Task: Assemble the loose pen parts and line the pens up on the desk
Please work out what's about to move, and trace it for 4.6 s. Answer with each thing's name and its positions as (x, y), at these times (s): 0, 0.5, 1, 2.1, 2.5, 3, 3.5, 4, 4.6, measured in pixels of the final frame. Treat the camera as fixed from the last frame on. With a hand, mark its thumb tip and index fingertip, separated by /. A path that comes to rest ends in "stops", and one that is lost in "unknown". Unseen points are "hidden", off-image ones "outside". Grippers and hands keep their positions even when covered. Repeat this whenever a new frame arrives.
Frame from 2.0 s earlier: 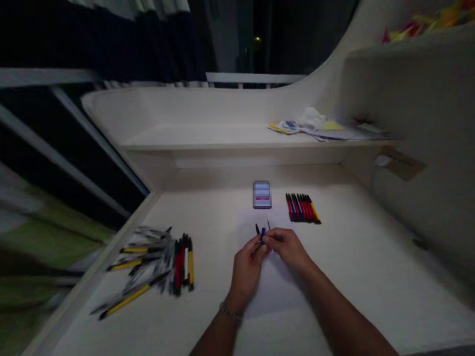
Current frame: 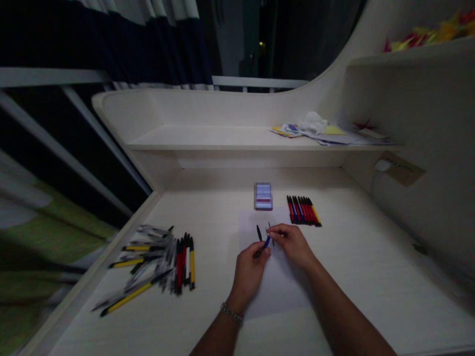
thin ink refill: (269, 227) (269, 227) hidden (263, 225) (263, 226) (260, 225) (265, 227) (266, 226) (258, 223)
small pen spring: (267, 232) (267, 232) hidden hidden hidden hidden (271, 215) (270, 217) hidden

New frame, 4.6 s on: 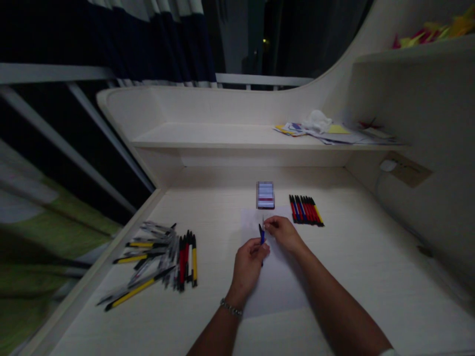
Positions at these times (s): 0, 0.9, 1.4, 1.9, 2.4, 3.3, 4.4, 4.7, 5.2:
blue pen barrel: (263, 240) (266, 243) (267, 243) (266, 242) (266, 251) stops
black pen grip tip: (260, 229) (279, 208) (276, 210) (271, 218) (270, 225) stops
right hand: (264, 226)/(264, 228) (279, 204)/(282, 200) (276, 207)/(278, 200) (271, 215)/(272, 208) (269, 218)/(269, 216) (268, 220)/(266, 223) (268, 221)/(265, 224) (266, 223)/(267, 227) (266, 223)/(268, 227)

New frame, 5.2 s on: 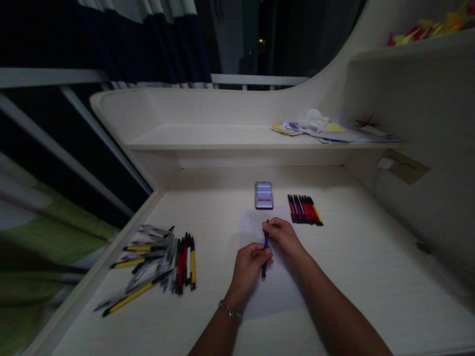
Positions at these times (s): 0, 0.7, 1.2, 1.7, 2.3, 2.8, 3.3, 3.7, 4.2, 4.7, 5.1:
blue pen barrel: (266, 253) (264, 251) (252, 236) (297, 225) (299, 226) (300, 226) (283, 218) (275, 220) (270, 224) (272, 224) (291, 219)
black pen grip tip: (266, 228) (264, 227) (230, 242) (287, 242) (289, 242) (291, 241) (268, 225) (257, 224) (254, 227) (258, 227) (279, 228)
left hand: (272, 250)/(270, 251) (270, 248)/(268, 248) (257, 238)/(257, 233) (274, 256)/(274, 251) (274, 256)/(275, 251) (257, 250)/(258, 241) (257, 254)/(261, 245) (257, 254)/(260, 242) stops
right hand: (264, 224)/(266, 228) (263, 222)/(262, 226) (264, 233)/(266, 233) (306, 206)/(299, 214) (308, 209)/(303, 216) (310, 207)/(302, 215) (290, 202)/(279, 214) (259, 219)/(264, 221) (258, 226)/(257, 228) (260, 224)/(261, 228) (284, 207)/(282, 214)

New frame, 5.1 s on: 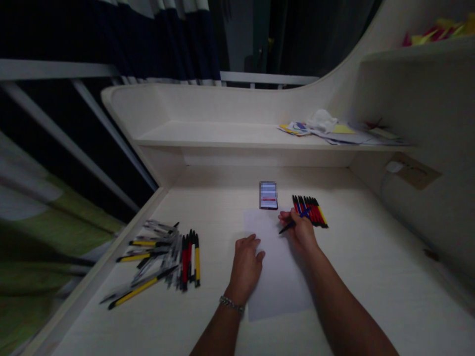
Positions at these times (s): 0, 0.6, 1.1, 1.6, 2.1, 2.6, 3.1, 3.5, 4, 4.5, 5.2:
blue pen barrel: (297, 220) (307, 228) (281, 230) (279, 249) (328, 211) (324, 214) stops
black pen grip tip: (285, 228) (295, 241) (263, 237) (262, 235) (324, 200) (320, 203) stops
yellow pen barrel: (197, 262) (197, 262) (197, 262) (197, 262) (197, 262) (197, 262) (197, 262) (201, 257) (205, 252) (264, 243) (273, 245)
black pen grip tip: (197, 240) (197, 240) (197, 240) (197, 240) (197, 240) (197, 240) (197, 240) (201, 240) (206, 240) (264, 226) (270, 226)
left hand: (260, 253)/(263, 241) (263, 252)/(265, 242) (271, 241)/(268, 236) (269, 238)/(267, 239) (282, 251)/(278, 244) (280, 251)/(277, 245) (267, 250)/(270, 250) (217, 249)/(217, 251) (205, 256)/(202, 263) (264, 240)/(262, 243) (265, 241)/(265, 249)
right hand: (290, 208)/(287, 215) (320, 211)/(311, 223) (296, 217)/(293, 223) (288, 257)/(283, 257) (332, 217)/(330, 216) (328, 218)/(326, 219) (294, 241)/(290, 239) (289, 246)/(286, 243) stops

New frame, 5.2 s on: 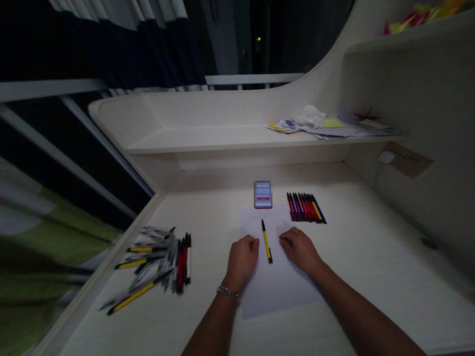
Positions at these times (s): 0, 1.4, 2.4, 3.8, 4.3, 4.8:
yellow pen barrel: (266, 243) (266, 245) (268, 257) (269, 260) stops
black pen grip tip: (263, 225) (263, 221) (265, 231) stops
left hand: (259, 240)/(259, 248) (264, 239)/(266, 242) (274, 246)/(273, 249) (276, 252)/(272, 244) stops
right hand: (283, 241)/(279, 240) (262, 227)/(262, 234) (263, 223)/(261, 229) (265, 226)/(264, 230) (264, 230)/(265, 231) (264, 230)/(265, 231)

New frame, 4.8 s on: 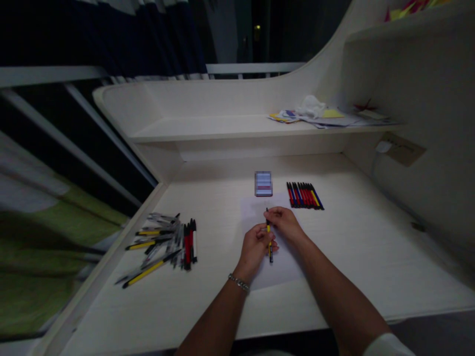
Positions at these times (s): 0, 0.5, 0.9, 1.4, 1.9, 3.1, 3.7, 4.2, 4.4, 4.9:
yellow pen barrel: (269, 241) (270, 245) (261, 246) (258, 245) (262, 249) (264, 248) (268, 246) (274, 238) (273, 239) (268, 237)
black pen grip tip: (267, 217) (272, 209) (265, 211) (259, 216) stops
thin ink refill: hidden (271, 223) (260, 217) (254, 219) (260, 221) (270, 213) stops
left hand: (276, 234)/(271, 227) (279, 238)/(275, 228) (267, 236)/(265, 227) (262, 235)/(260, 227) (268, 238)/(266, 231) (269, 237)/(267, 229) (270, 234)/(271, 238) (277, 225)/(279, 231) (277, 226)/(278, 231) (270, 227)/(269, 228)
right hand: (264, 213)/(266, 215) (271, 204)/(271, 206) (263, 205)/(265, 206) (258, 208)/(259, 216) (263, 207)/(265, 214) (270, 211)/(270, 215) (263, 221)/(261, 226) (270, 222)/(267, 222) (272, 222)/(269, 222) (276, 217)/(273, 212)

